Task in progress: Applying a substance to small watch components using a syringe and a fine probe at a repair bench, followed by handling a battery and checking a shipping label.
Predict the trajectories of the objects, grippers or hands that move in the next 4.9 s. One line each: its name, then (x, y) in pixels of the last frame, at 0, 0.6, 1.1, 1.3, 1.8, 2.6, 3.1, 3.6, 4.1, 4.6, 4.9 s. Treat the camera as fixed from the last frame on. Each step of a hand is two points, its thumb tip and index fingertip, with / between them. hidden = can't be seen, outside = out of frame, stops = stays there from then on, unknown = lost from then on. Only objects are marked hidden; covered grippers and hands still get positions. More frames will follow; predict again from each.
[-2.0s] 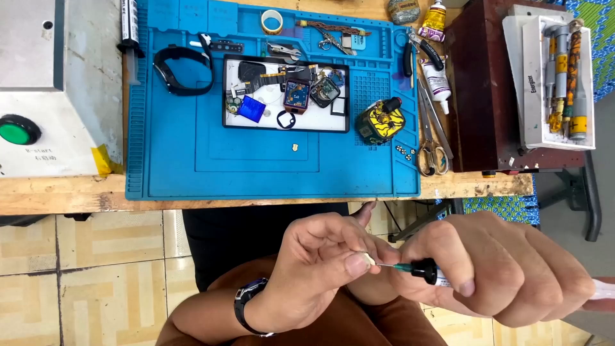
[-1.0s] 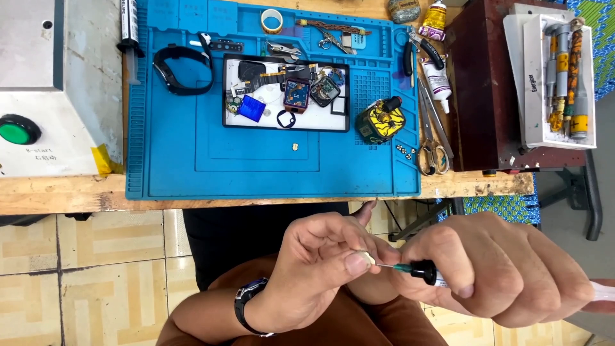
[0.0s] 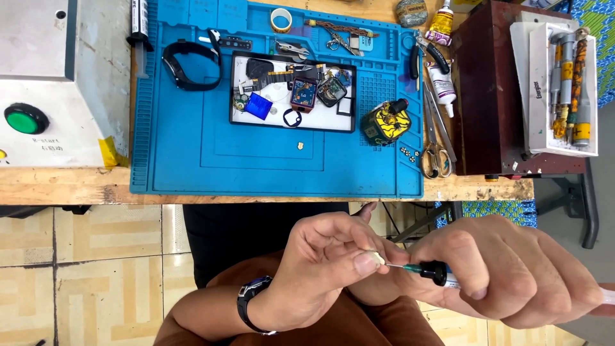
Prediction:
tiny cream-white watch component: (378, 259) (376, 259) (377, 259) (377, 260) (378, 262) (374, 247) (366, 247) (369, 274) (370, 279) (369, 282) (371, 285)
black syringe with green needle hub: (479, 281) (479, 281) (480, 280) (480, 280) (481, 280) (541, 238) (508, 205) (528, 243) (526, 267) (519, 277) (517, 279)
left hand: (375, 257)/(372, 253) (372, 259)/(369, 254) (373, 259)/(369, 254) (373, 258)/(368, 255) (375, 261)/(369, 258) (370, 251)/(362, 244) (360, 250)/(354, 241) (365, 275)/(359, 262) (366, 279)/(362, 268) (366, 284)/(357, 271) (367, 287)/(358, 274)
right hand: outside/(531, 310) outside/(531, 309) outside/(529, 307) outside/(531, 307) outside/(529, 312) outside/(594, 275) (509, 231)/(513, 187) (524, 273)/(538, 221) (517, 301)/(538, 245) (503, 314)/(526, 257) (501, 319)/(521, 259)

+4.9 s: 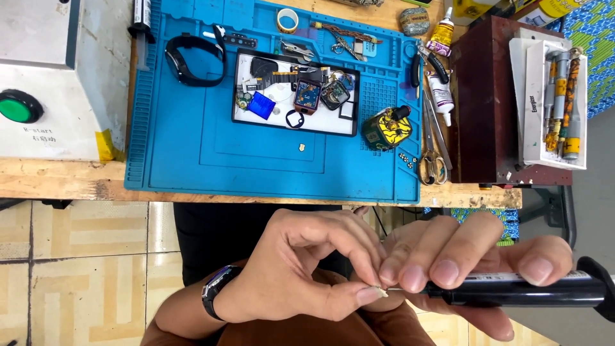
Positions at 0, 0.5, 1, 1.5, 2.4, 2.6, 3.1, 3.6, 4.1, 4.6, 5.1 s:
tiny cream-white watch component: (382, 292) (382, 292) (382, 291) (384, 291) (378, 267) (379, 264) (376, 249) (378, 247) (380, 240) (368, 215) (372, 226)
black syringe with green needle hub: (524, 289) (523, 291) (522, 289) (521, 289) (515, 260) (514, 256) (508, 245) (504, 229) (508, 205) (499, 199) (495, 200)
left hand: (379, 294)/(370, 281) (378, 293)/(370, 280) (380, 292)/(368, 278) (380, 292)/(371, 279) (374, 268)/(368, 259) (376, 266)/(367, 257) (371, 252)/(367, 242) (376, 252)/(371, 242) (375, 244)/(371, 234) (364, 222)/(350, 213) (371, 230)/(350, 210)
right hand: (507, 328)/(529, 270) (503, 332)/(528, 272) (502, 327)/(526, 268) (497, 326)/(524, 269) (503, 295)/(512, 241) (503, 288)/(516, 237) (499, 274)/(509, 225) (503, 257)/(506, 210) (508, 232)/(510, 180) (493, 217)/(502, 181) (485, 218)/(493, 184)

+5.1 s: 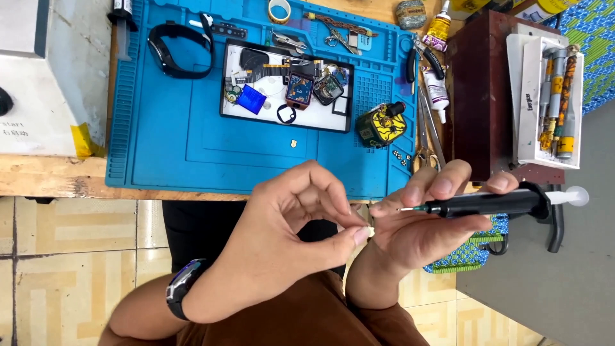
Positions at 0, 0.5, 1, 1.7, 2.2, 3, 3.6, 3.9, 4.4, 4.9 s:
tiny cream-white watch component: (370, 232) (374, 253) (377, 264) (378, 266) (378, 268) (379, 270) (379, 271) (378, 270) (374, 266) (368, 266)
black syringe with green needle hub: (495, 204) (491, 282) (488, 295) (487, 301) (486, 300) (487, 307) (483, 310) (480, 313) (477, 303) (471, 228)
left hand: (368, 235)/(347, 215) (371, 256)/(325, 240) (373, 265)/(322, 251) (373, 267)/(315, 251) (371, 269)/(312, 253) (372, 270)/(309, 258) (372, 271)/(305, 258) (373, 269)/(304, 259) (369, 266)/(300, 260) (360, 267)/(297, 258)
right hand: (484, 222)/(494, 187) (469, 295)/(500, 272) (470, 316)/(499, 290) (459, 320)/(502, 294) (462, 316)/(501, 293) (458, 315)/(504, 305) (480, 328)/(497, 315) (458, 316)/(499, 325) (445, 313)/(501, 310) (415, 235)/(416, 232)

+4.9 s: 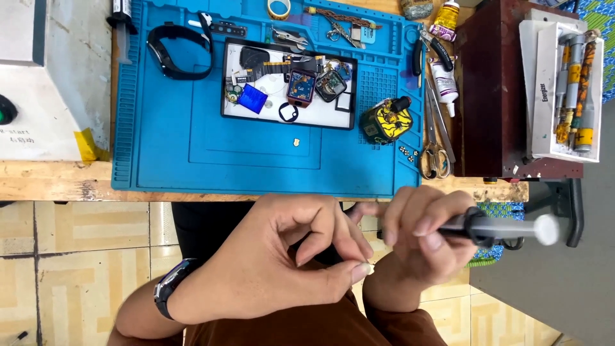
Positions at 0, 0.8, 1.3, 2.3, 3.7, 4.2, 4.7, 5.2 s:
tiny cream-white watch component: (370, 268) (335, 235) (294, 206) (292, 211) (329, 293) (326, 293) (322, 293) (321, 293)
black syringe with green needle hub: (480, 227) (435, 158) (416, 164) (405, 164) stops
long thin metal probe: (440, 123) (440, 123) (440, 123) (488, 138) (420, 223) (412, 225) (407, 225) (406, 225)
left hand: (362, 268)/(295, 260) (326, 237)/(270, 236) (291, 208)/(248, 206) (285, 210)/(237, 213) (323, 294)/(244, 275) (324, 295)/(242, 275) (319, 294)/(237, 274) (316, 296)/(235, 273)
right hand: (421, 234)/(422, 231) (418, 163)/(415, 149) (397, 166)/(418, 152) (477, 183)/(468, 160) (400, 265)/(395, 245) (390, 268)/(383, 246) (383, 268)/(378, 247) (381, 269)/(379, 248)

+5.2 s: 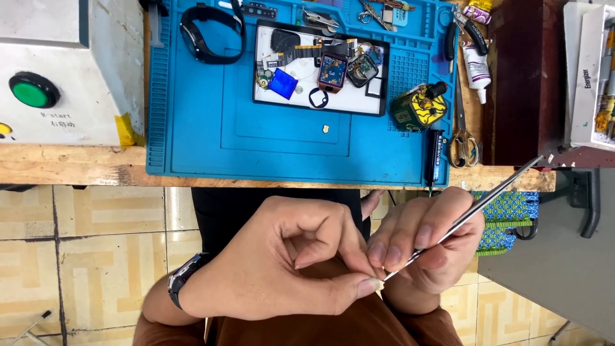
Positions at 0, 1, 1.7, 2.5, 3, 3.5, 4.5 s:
tiny cream-white watch component: (381, 284) (380, 288) (378, 285) (345, 187) outside (346, 30) (364, 67)
long thin metal probe: (462, 219) (465, 222) (464, 218) (558, 169) (465, 99) hidden hidden
yellow and black UV curing lamp: (418, 107) (418, 107) (418, 107) (418, 107) (418, 107) (423, 100) (404, 62)
left hand: (372, 287)/(295, 264) (374, 290)/(293, 266) (371, 287)/(294, 263) (334, 185)/(274, 194) outside (345, 30)/(299, 38) (364, 66)/(319, 68)
right hand: (435, 261)/(427, 240) (437, 265)/(427, 243) (433, 261)/(426, 240) (501, 190)/(484, 185) (462, 131)/(473, 140) (419, 118)/(460, 67) (425, 81)/(459, 5)

